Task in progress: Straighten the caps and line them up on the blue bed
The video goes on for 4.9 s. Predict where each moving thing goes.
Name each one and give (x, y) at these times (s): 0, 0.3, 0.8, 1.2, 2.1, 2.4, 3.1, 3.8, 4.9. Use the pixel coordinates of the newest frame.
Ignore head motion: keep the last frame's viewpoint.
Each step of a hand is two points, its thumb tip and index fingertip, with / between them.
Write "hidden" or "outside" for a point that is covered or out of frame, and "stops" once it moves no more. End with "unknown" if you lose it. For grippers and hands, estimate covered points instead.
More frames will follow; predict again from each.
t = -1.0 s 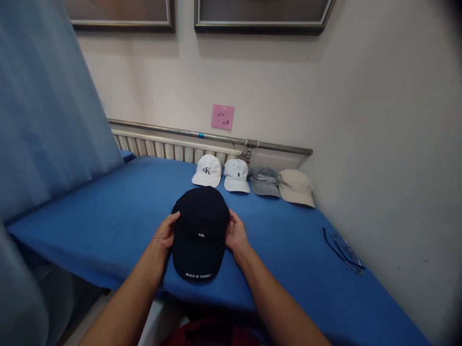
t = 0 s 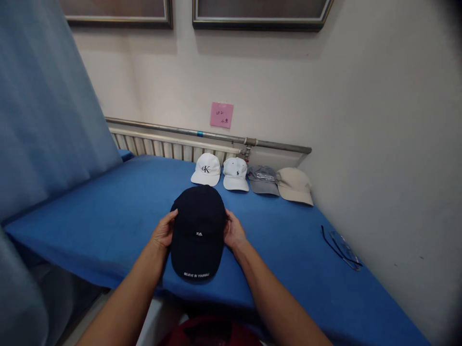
left hand: (180, 212)/(184, 208) (187, 215)/(193, 212) stops

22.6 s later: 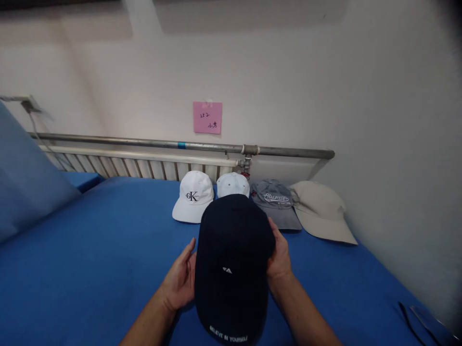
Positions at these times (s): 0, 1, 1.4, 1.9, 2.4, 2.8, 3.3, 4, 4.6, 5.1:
navy baseball cap with white lettering: (232, 263) (216, 215) (147, 187) (148, 182) (157, 187) (157, 192) stops
left hand: (200, 241)/(210, 249) (178, 249)/(182, 242) (139, 225)/(133, 220) (139, 210)/(134, 207) (142, 209)/(139, 204) (140, 208)/(138, 205) (142, 210)/(135, 206) (143, 211)/(137, 207) (141, 204)/(139, 203) (157, 208)/(154, 202)
right hand: (262, 218)/(254, 216) (240, 223)/(234, 226) (229, 227)/(221, 234) (226, 227)/(218, 235) (222, 230)/(214, 236) (221, 230)/(213, 237) (219, 232)/(212, 238) (216, 232)/(211, 239) (215, 234)/(210, 240) (213, 235)/(209, 241)

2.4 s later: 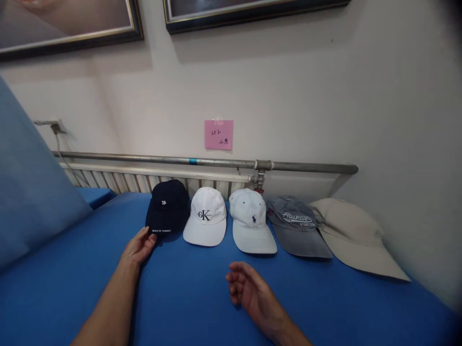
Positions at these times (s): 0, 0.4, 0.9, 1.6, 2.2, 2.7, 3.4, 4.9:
left hand: (152, 229)/(149, 224) (149, 228)/(147, 225) (151, 230)/(144, 226) (152, 231)/(146, 227) (150, 224)/(148, 223) (167, 228)/(163, 221) (193, 235)/(195, 227) (228, 271)/(232, 258)
right hand: (243, 260)/(232, 266) (242, 260)/(231, 267) (238, 262)/(230, 268) (236, 262)/(229, 270) (234, 265)/(228, 270) (232, 266)/(227, 272) (231, 267)/(227, 272) (250, 254)/(250, 242)

